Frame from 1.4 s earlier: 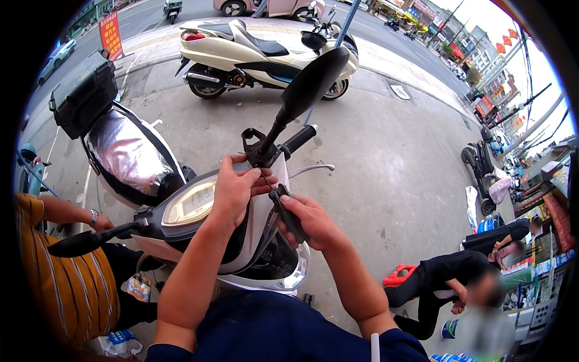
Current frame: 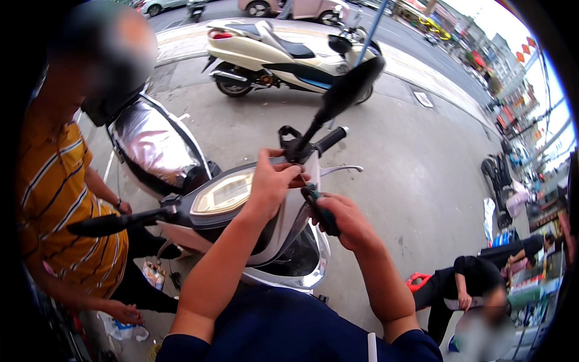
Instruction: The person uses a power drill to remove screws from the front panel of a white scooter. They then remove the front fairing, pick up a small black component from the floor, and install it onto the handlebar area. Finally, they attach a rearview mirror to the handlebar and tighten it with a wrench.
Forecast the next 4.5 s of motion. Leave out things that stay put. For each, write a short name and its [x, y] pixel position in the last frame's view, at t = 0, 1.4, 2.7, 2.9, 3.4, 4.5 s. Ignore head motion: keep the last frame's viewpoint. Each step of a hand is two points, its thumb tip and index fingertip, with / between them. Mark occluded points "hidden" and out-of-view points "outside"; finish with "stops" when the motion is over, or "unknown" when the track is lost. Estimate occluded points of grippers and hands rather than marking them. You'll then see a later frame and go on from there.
folding hex key set: [321, 211] [307, 208] [341, 212] [338, 215] [333, 205] [363, 191]
left hand: [298, 166]/[286, 155] [260, 162]/[255, 148] [302, 165]/[291, 134] [301, 164]/[290, 135] [304, 164]/[294, 139] [287, 160]/[283, 134]
right hand: [322, 196]/[311, 204] [301, 198]/[302, 194] [324, 170]/[322, 188] [320, 172]/[319, 190] [319, 168]/[315, 187] [322, 177]/[323, 165]

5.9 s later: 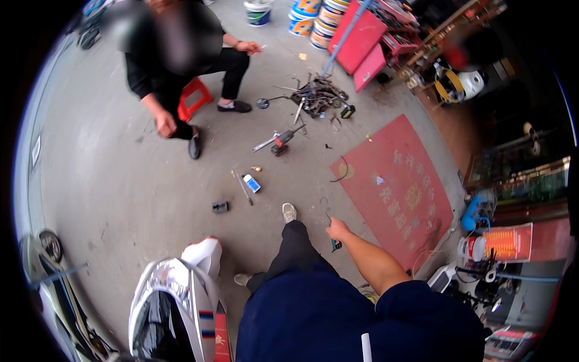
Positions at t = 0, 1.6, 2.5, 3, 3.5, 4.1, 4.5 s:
small silver open-end wrench: hidden hidden hidden hidden [163, 157] [90, 241] outside
right hand: [326, 229]/[331, 225] [332, 137]/[332, 137] [346, 150]/[350, 153] [242, 146]/[256, 150] [161, 158]/[169, 154] [92, 242]/[94, 236] outside

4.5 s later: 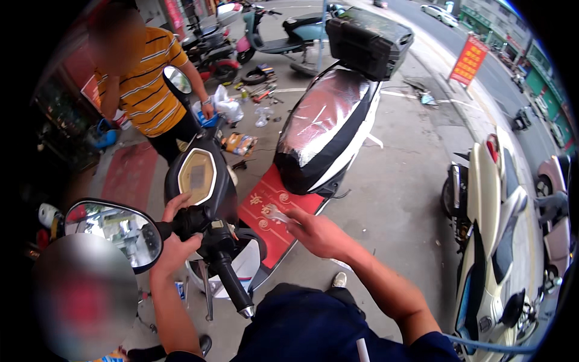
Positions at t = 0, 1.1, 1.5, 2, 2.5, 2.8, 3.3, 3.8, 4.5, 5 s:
small silver open-end wrench: [281, 217] [266, 159] [214, 146] [213, 146] [210, 152] [215, 141] [211, 141] [214, 133] [307, 137] hidden
black oval rearview mirror with stem: [177, 81] [177, 81] [177, 81] [177, 81] [176, 82] [176, 87] [176, 86] [159, 104] [177, 91] [177, 91]
left hand: [197, 235]/[186, 194] [194, 267]/[185, 261] [190, 147]/[176, 131] [196, 151]/[192, 141] [197, 144]/[181, 135] [199, 145]/[184, 139] [193, 112]/[195, 117] [188, 118]/[189, 123] [216, 152]/[207, 147] [208, 155]/[201, 156]
right hand: [292, 229]/[292, 220] [275, 162]/[275, 164] [218, 145]/[221, 153] [223, 146]/[219, 153] [210, 154]/[212, 160] [217, 141]/[221, 144] [213, 143]/[221, 143] [218, 130]/[220, 122] [312, 139]/[315, 137] [208, 123]/[203, 114]

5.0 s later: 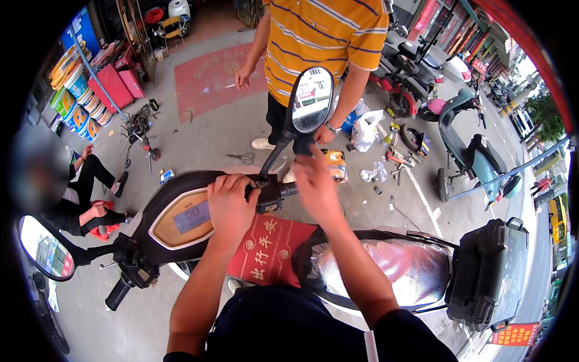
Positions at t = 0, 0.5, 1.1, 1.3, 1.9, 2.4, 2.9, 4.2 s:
black oval rearview mirror with stem: [311, 100] [350, 118] [275, 151] [271, 86] [341, 109] [257, 89] [214, 105] [248, 89]
left hand: [257, 191]/[250, 185] [275, 190]/[268, 180] [260, 191]/[251, 179] [268, 184]/[257, 169] [266, 188]/[260, 175] [269, 188]/[260, 175] [261, 187]/[253, 176] [265, 188]/[258, 174]
right hand: [297, 168]/[312, 147] [307, 142]/[304, 143] [260, 183]/[265, 166] [266, 136]/[274, 133] [291, 146]/[289, 145] [255, 140]/[267, 132] [237, 161]/[243, 151] [245, 147]/[256, 152]

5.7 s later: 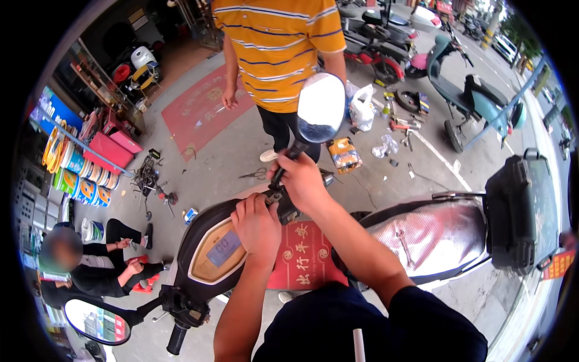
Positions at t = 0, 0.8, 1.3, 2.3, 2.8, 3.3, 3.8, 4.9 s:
black oval rearview mirror with stem: [321, 109] [349, 184] [359, 219] [369, 244] [386, 180] [308, 100] [306, 99] [221, 110]
left hand: [274, 207]/[264, 197] [271, 209]/[262, 200] [249, 210]/[243, 198] [292, 167]/[299, 160] [338, 198]/[336, 188] [250, 198]/[247, 187] [265, 189]/[261, 180] [267, 182]/[256, 173]
right hand: [276, 157]/[274, 158] [341, 224]/[345, 223] [359, 257]/[363, 257] [359, 273]/[358, 275] [366, 223]/[362, 219] [277, 157]/[274, 152] [277, 154]/[274, 150] [246, 169]/[258, 157]

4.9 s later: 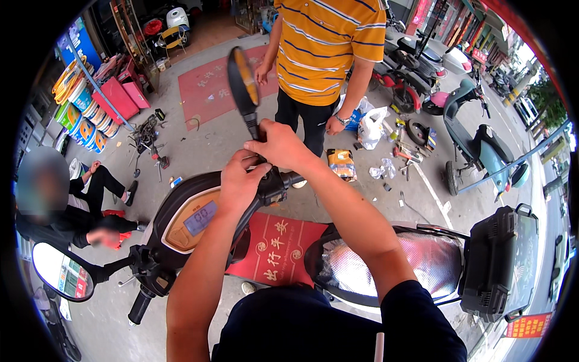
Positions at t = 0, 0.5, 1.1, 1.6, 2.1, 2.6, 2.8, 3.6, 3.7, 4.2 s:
black oval rearview mirror with stem: [242, 83] [324, 113] [201, 106] [319, 129] [322, 91] [346, 128] [339, 131] [267, 94] [302, 92] [310, 94]
left hand: [265, 165]/[257, 154] [259, 166]/[260, 153] [261, 165]/[258, 153] [262, 165]/[263, 155] [267, 189]/[263, 169] [275, 194]/[267, 168] [269, 197]/[261, 171] [276, 194]/[269, 168] [275, 194]/[268, 168] [265, 197]/[261, 169]
right hand: [249, 146]/[263, 139] [276, 154]/[271, 144] [237, 158]/[247, 147] [278, 167]/[280, 160] [285, 128]/[284, 128] [298, 155]/[295, 151] [291, 161]/[289, 156] [265, 128]/[268, 120] [278, 124]/[278, 124] [277, 129]/[279, 132]

